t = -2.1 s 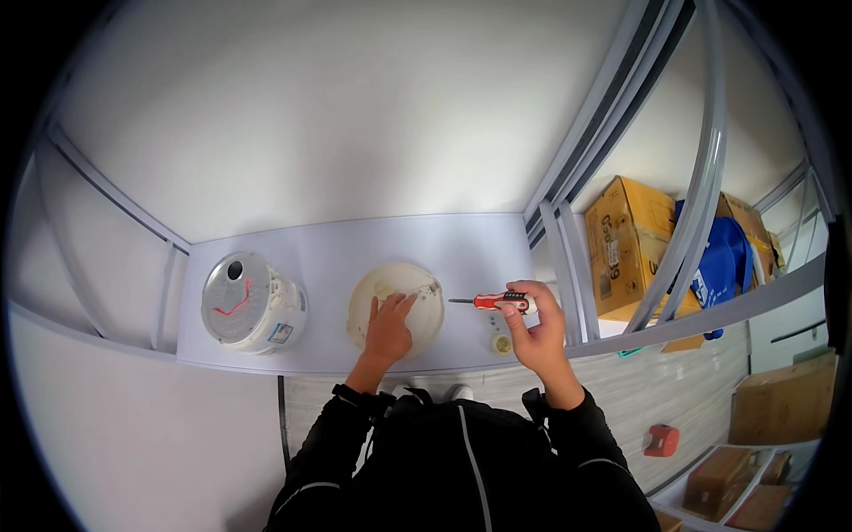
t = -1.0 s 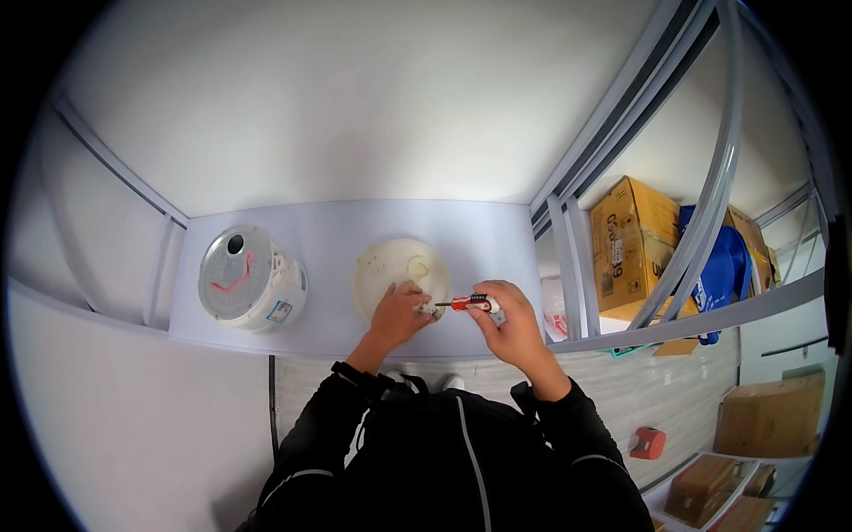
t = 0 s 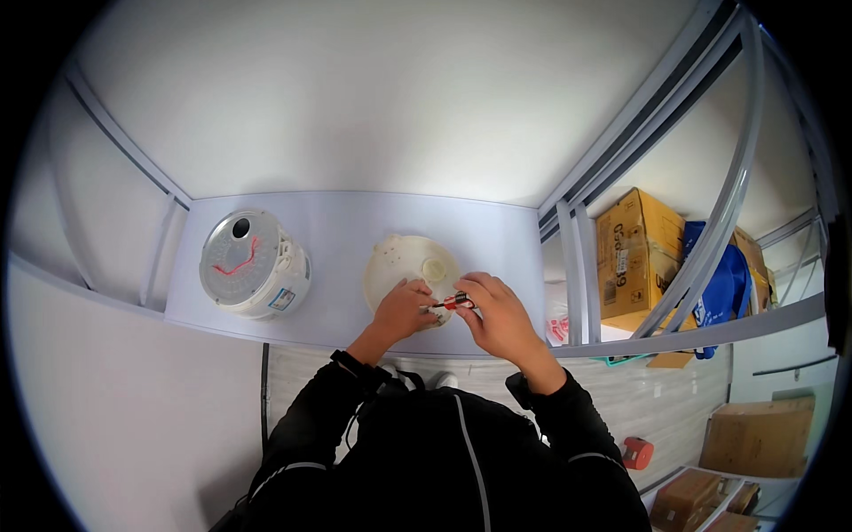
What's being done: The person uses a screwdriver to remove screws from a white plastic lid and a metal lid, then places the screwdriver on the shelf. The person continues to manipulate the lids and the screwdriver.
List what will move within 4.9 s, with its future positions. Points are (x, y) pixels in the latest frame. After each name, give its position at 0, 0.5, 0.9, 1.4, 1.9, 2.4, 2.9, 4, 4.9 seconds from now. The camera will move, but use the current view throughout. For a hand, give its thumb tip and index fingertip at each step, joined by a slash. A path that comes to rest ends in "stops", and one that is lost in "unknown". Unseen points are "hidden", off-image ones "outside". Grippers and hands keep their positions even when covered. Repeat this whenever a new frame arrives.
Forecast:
red, white and black screwdriver: (455, 302) (453, 294) (454, 293) (454, 299) (448, 305) (442, 312) (441, 320) (445, 314) (504, 302)
right hand: (458, 308)/(460, 285) (453, 298)/(463, 267) (457, 294)/(456, 260) (461, 299)/(471, 274) (440, 311)/(450, 280) (437, 314)/(443, 290) (436, 320)/(447, 294) (434, 319)/(453, 290) (502, 304)/(536, 287)

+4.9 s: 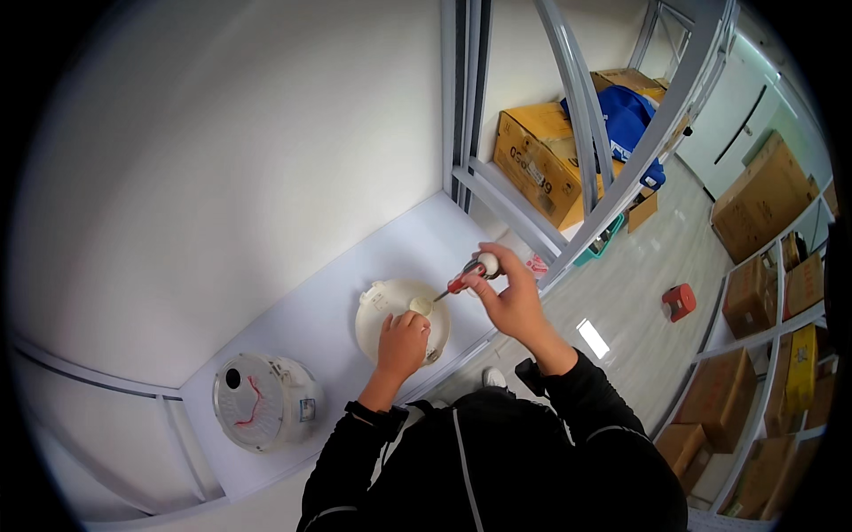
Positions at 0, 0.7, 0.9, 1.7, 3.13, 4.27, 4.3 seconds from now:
red, white and black screwdriver: (467, 277) (523, 258) (528, 256) (510, 256) (439, 319) (426, 326) (426, 327)
left hand: (427, 331)/(425, 327) (468, 305)/(465, 306) (466, 295)/(462, 299) (434, 316)/(426, 307) (433, 348)/(431, 333) stops
right hand: (467, 279)/(481, 245) (522, 265)/(529, 234) (526, 267)/(530, 235) (511, 264)/(509, 234) (443, 324)/(440, 298) (428, 340)/(421, 307) (426, 341)/(418, 307)

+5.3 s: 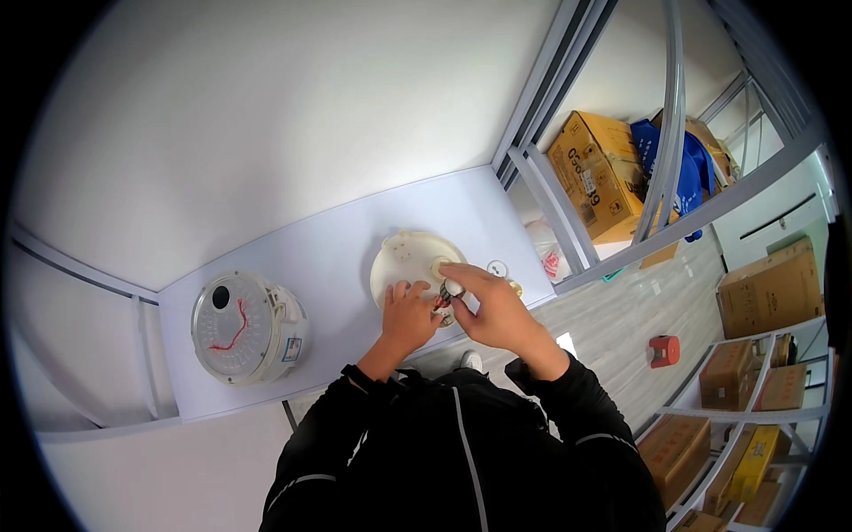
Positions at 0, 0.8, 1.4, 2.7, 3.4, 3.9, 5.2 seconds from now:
red, white and black screwdriver: (447, 294) (448, 287) (446, 287) (450, 284) (512, 253) (561, 260) (529, 250)
round white plastic lid: (418, 277) (417, 278) (418, 279) (421, 276) (435, 270) (458, 262) (436, 269)
left hand: (437, 317)/(437, 304) (438, 319)/(437, 306) (437, 314)/(434, 306) (434, 312)/(430, 298) (451, 297)/(447, 294) (487, 279)/(489, 276) (420, 327)/(426, 300)
right hand: (445, 299)/(440, 271) (447, 292)/(443, 260) (441, 297)/(433, 259) (442, 293)/(446, 253) (510, 261)/(529, 228) (558, 272)/(571, 242) (525, 260)/(530, 227)

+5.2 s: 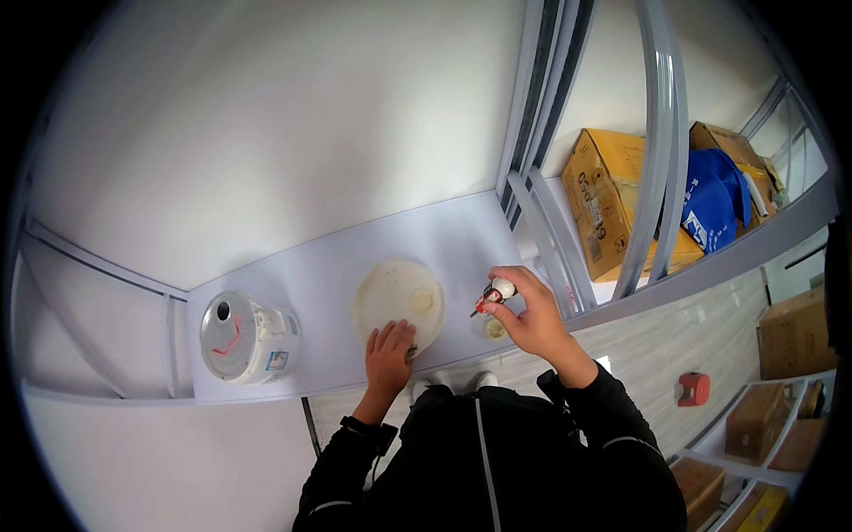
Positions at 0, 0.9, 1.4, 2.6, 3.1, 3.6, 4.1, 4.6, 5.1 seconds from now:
red, white and black screwdriver: (490, 297) (475, 289) hidden (390, 366) (384, 367) (346, 316) (361, 322) (375, 327) (413, 334)
round white plastic lid: (398, 307) (364, 337) (367, 371) (373, 357) (376, 352) (344, 328) (322, 312) (358, 327) (384, 319)
curved white plastic lid handle: hidden (386, 319) (397, 357) hidden hidden (403, 340) (427, 336) (459, 322) (465, 323)
left hand: (405, 353)/(411, 328) (318, 315)/(346, 298) (331, 333)/(366, 328) (384, 402)/(384, 381) (386, 390)/(387, 382) (368, 370)/(353, 337) (345, 350)/(332, 327) (369, 359)/(381, 339) (407, 367)/(416, 348)
right hand: (486, 307)/(493, 273) (455, 293)/(475, 267) (413, 314)/(413, 293) (437, 318)/(432, 300) (431, 314)/(433, 288) (391, 318)/(438, 272) (427, 306)/(470, 267) (450, 311)/(467, 288) (458, 307)/(471, 297)

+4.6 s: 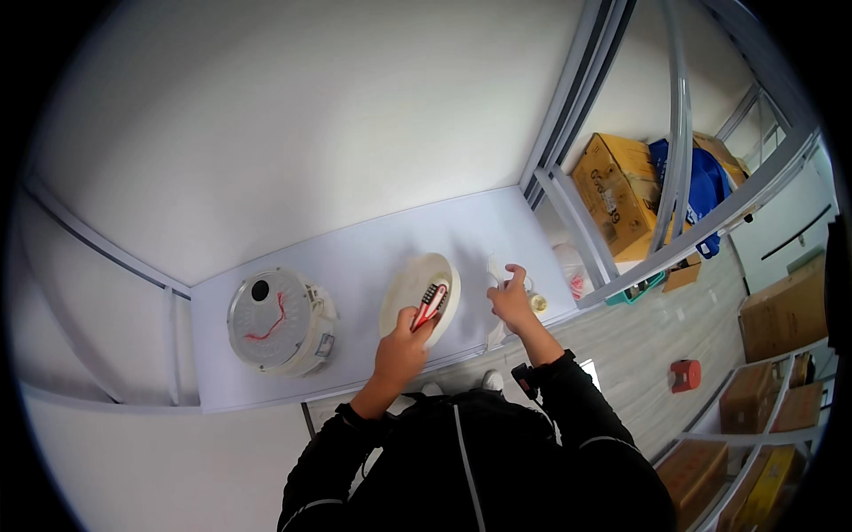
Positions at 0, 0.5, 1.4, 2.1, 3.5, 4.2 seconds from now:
red, white and black screwdriver: (429, 305) (458, 314) (471, 318) (468, 304) (377, 288) (316, 324)
round white plastic lid: (421, 301) (433, 298) (445, 298) (451, 296) (423, 314) (423, 314)
left hand: (422, 338)/(436, 316) (453, 348)/(463, 327) (467, 354)/(473, 333) (473, 341)/(476, 317) (308, 348)/(302, 343) (317, 343)/(308, 340)
right hand: (490, 292)/(503, 271) (490, 292)/(501, 283) (491, 278)/(495, 275) (488, 280)/(494, 273) (389, 294)/(408, 226) (318, 337)/(322, 281)

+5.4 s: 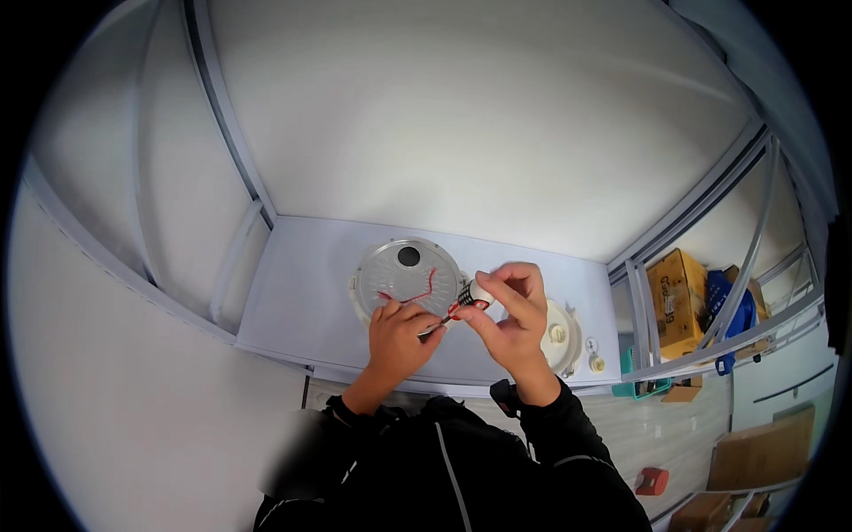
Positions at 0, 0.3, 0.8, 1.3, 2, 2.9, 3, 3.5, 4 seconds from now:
right hand: (470, 303)/(477, 269) (472, 301)/(482, 266) (480, 306)/(488, 266) (476, 308)/(490, 262) (468, 297)/(482, 249) (462, 303)/(474, 254) (460, 305)/(473, 254) (460, 303)/(481, 251) (468, 295)/(474, 249)

